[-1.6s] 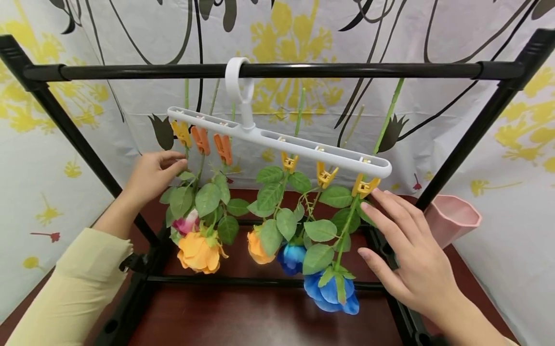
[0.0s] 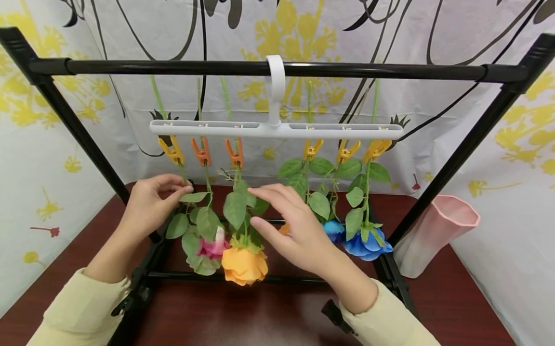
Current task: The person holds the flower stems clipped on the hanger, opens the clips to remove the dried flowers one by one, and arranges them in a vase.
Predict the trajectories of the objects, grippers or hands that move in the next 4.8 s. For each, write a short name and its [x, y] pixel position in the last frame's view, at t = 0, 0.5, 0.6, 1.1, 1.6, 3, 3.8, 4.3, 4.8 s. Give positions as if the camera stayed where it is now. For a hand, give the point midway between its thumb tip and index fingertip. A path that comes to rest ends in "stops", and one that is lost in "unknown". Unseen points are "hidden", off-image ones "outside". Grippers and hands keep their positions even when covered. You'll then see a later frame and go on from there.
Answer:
pale green rose: [189, 219] [191, 222] [192, 221] [194, 230] [198, 236] [168, 214] [207, 240] [226, 268] [244, 280]
white clip hanger: [275, 130] [273, 128] [273, 128] [274, 126] [277, 126] [296, 128] [308, 133] stops
left hand: [195, 188] [193, 193] [194, 193] [192, 194] [194, 196] [173, 204] [221, 237] [258, 252] [288, 256]
right hand: [254, 206] [218, 186] [211, 185] [182, 178] [177, 169] [178, 178] [245, 202] [297, 240] [297, 240]

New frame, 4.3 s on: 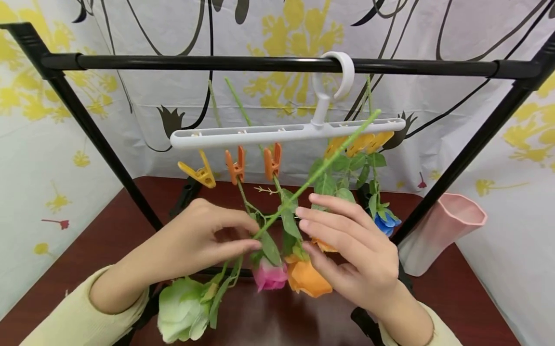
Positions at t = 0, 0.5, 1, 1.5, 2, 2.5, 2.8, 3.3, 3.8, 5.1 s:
pale green rose: [232, 261] [251, 274] [257, 279] [291, 252] [352, 200] [401, 176] [418, 158] [476, 140] [480, 140] [535, 139]
pink rose: [268, 258] [268, 258] [268, 258] [268, 258] [268, 258] [268, 258] [268, 258] [238, 196] [224, 201] [218, 207]
left hand: [264, 247] [294, 251] [302, 251] [253, 201] [225, 171] [244, 154] [254, 157] [254, 163] [241, 164] [233, 172]
right hand: [303, 235] [303, 236] [308, 243] [350, 233] [413, 215] [475, 197] [479, 187] [486, 172] [476, 178] [490, 192]

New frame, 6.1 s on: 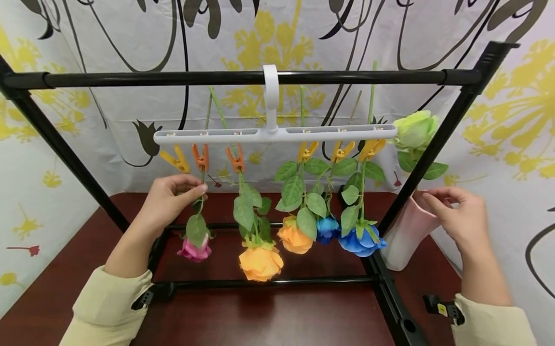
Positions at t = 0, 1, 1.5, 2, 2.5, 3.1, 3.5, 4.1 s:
pink rose: [198, 221] [214, 227] [222, 231] [220, 232] [224, 235] [232, 235] [212, 223] [155, 238]
left hand: [211, 187] [215, 193] [218, 199] [217, 201] [218, 204] [228, 208] [212, 213] [163, 231]
right hand: [430, 195] [360, 191] [279, 191] [223, 181] [206, 176] [207, 173] [209, 176] [227, 186]

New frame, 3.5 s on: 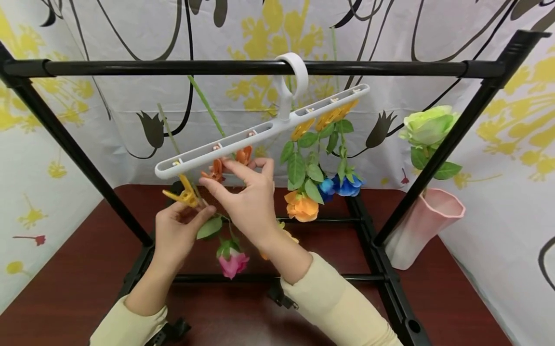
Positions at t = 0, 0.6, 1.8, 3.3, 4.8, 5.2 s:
pink rose: [217, 219] [160, 233] [238, 272] [259, 281] [350, 192] [375, 172]
large orange rose: [279, 235] [279, 235] [279, 235] [279, 235] [236, 209] [229, 211]
left hand: [217, 209] [167, 226] [261, 274] [285, 269] [250, 167] [242, 168]
right hand: [214, 171] [232, 181] [308, 267] [298, 272] [400, 210] [419, 185]

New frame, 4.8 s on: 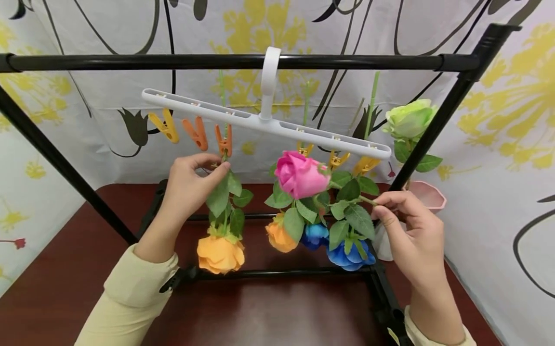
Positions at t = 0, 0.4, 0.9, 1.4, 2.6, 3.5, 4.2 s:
pink rose: [334, 187] [358, 167] [387, 148] [411, 147] [428, 179] [437, 182] [438, 188]
large orange rose: [223, 207] [215, 208] [213, 209] [212, 211] [211, 212] [217, 210] [217, 211]
left hand: [234, 164] [227, 165] [227, 167] [224, 170] stops
right hand: [382, 204] [399, 180] [415, 168] [423, 176] [429, 191] [433, 197] [440, 204]

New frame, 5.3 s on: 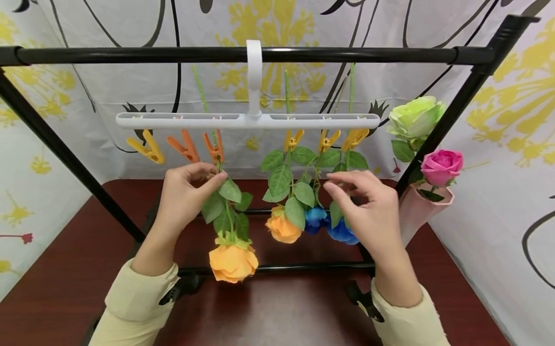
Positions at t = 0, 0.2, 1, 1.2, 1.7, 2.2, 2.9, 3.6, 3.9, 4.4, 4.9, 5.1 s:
large orange rose: [229, 213] [234, 212] [239, 216] [241, 216] [239, 217] [227, 222] [192, 263] [182, 258] [199, 249] [247, 252] [270, 268] [271, 268]
white clip hanger: [252, 121] [251, 121] [248, 121] [246, 122] [239, 122] [241, 121] [251, 119] [257, 118] stops
left hand: [229, 174] [231, 175] [233, 180] [234, 181] [229, 181] [223, 189] [205, 240] [196, 238] [217, 239] [269, 247] [295, 262] [297, 263]
right hand: [332, 182] [301, 176] [223, 156] [218, 155] [213, 160] [211, 162] [213, 152] [234, 171] [272, 205] [298, 255] stops

